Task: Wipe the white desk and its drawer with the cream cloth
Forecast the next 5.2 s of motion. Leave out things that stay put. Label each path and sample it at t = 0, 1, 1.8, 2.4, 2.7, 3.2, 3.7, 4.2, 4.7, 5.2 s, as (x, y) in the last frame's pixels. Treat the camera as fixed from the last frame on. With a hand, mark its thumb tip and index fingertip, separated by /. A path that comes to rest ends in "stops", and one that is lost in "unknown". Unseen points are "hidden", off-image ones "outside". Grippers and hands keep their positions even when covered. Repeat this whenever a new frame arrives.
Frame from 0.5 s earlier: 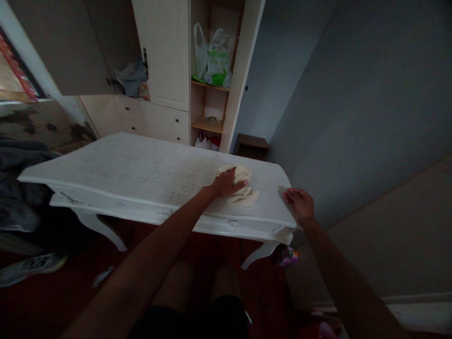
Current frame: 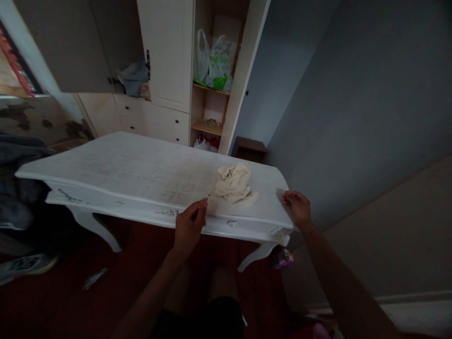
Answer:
white desk drawer: (231, 225) (231, 225) (231, 225) (231, 225) (231, 225) (232, 227) (232, 242) (232, 261) (231, 271) (231, 274)
left hand: (209, 206)/(210, 204) (223, 221)/(229, 228) (223, 193)/(221, 199) (207, 177)/(208, 181) stops
right hand: (285, 192)/(287, 193) (288, 190)/(288, 192) (287, 190)/(283, 195) (274, 232)/(267, 233) (245, 224)/(227, 232) (235, 221)/(229, 229) (236, 253)/(230, 261) (234, 302)/(227, 317) (224, 325)/(220, 330) (224, 331)/(217, 334)

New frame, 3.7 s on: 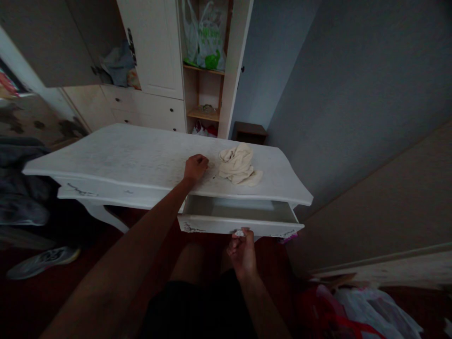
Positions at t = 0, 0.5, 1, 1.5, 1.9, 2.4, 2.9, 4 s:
cream cloth: (238, 165) (238, 165) (238, 165) (238, 165) (238, 165) (238, 165) (239, 167) (212, 222)
white desk drawer: (239, 218) (240, 235) (240, 244) (240, 246) (239, 245) (236, 246) hidden (239, 246)
left hand: (206, 160)/(208, 164) (207, 160)/(208, 164) (206, 160)/(208, 164) (207, 160)/(208, 164) (207, 161)/(208, 165) (230, 149)/(225, 150) (251, 175)/(245, 150) (220, 218)/(214, 200)
right hand: (243, 227)/(238, 236) (245, 268)/(240, 281) (238, 287)/(235, 291) (238, 291)/(232, 294) (240, 293)/(233, 297) (234, 286)/(227, 286) unknown

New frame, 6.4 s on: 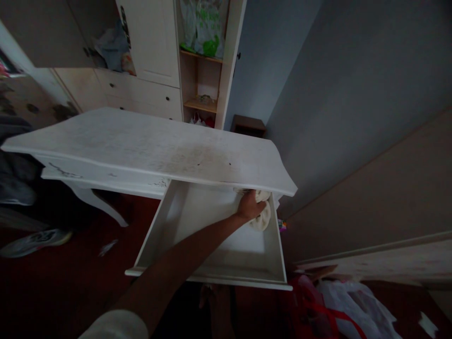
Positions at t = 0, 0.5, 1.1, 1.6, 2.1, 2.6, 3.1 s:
cream cloth: (260, 211) (234, 213) (189, 205) (181, 233) (173, 243) (212, 245) (254, 245)
white desk drawer: (215, 237) (223, 238) (223, 238) (225, 239) (222, 237) (222, 238) (218, 235)
left hand: (264, 202)/(261, 190) (246, 213)/(253, 206) (193, 198)/(197, 196) (180, 243)/(186, 234) (172, 263)/(191, 246) (208, 261)/(223, 252) (267, 263)/(263, 243)
right hand: (207, 274)/(208, 264) (210, 276)/(211, 267) (212, 275)/(214, 265) (217, 279)/(207, 290) (216, 278)/(205, 290) (215, 279)/(204, 291) (214, 278)/(202, 289)

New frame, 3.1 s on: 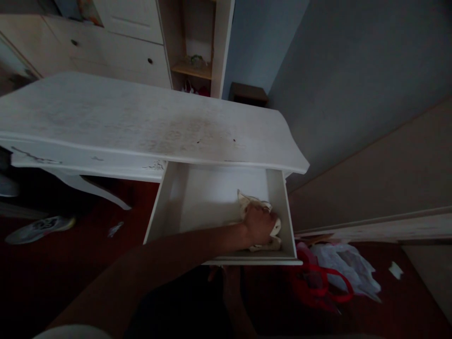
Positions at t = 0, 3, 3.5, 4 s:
cream cloth: (261, 224) hidden hidden (190, 192)
white desk drawer: (223, 217) (234, 220) hidden hidden

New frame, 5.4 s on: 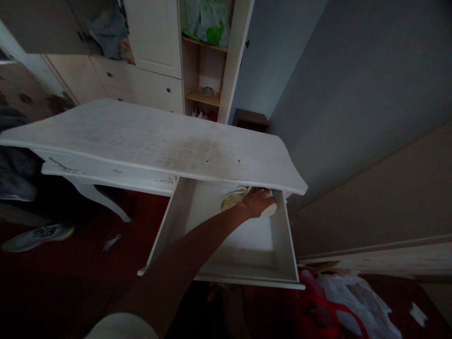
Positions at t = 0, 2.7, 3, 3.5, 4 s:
cream cloth: (251, 202) hidden (188, 155) (187, 152) (186, 145)

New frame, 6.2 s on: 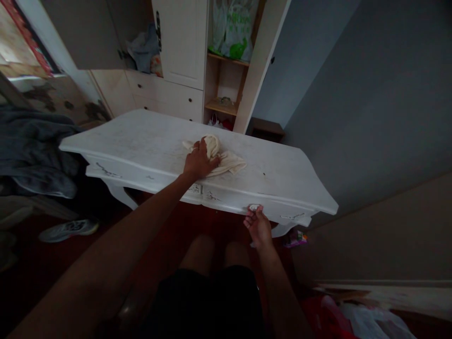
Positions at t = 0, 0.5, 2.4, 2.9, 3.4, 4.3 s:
cream cloth: (213, 156) (214, 156) (224, 205) (252, 212) (283, 217) (252, 216)
left hand: (219, 158)/(204, 136) (218, 158)/(205, 137) (228, 212)/(221, 200) (258, 215)/(255, 204) (293, 224)/(283, 210) (249, 220)/(243, 206)
right hand: (259, 204)/(250, 209) (257, 200)/(244, 210) (271, 155)/(268, 163) (329, 182)/(323, 188) (325, 186)/(319, 191) (326, 186)/(319, 191)

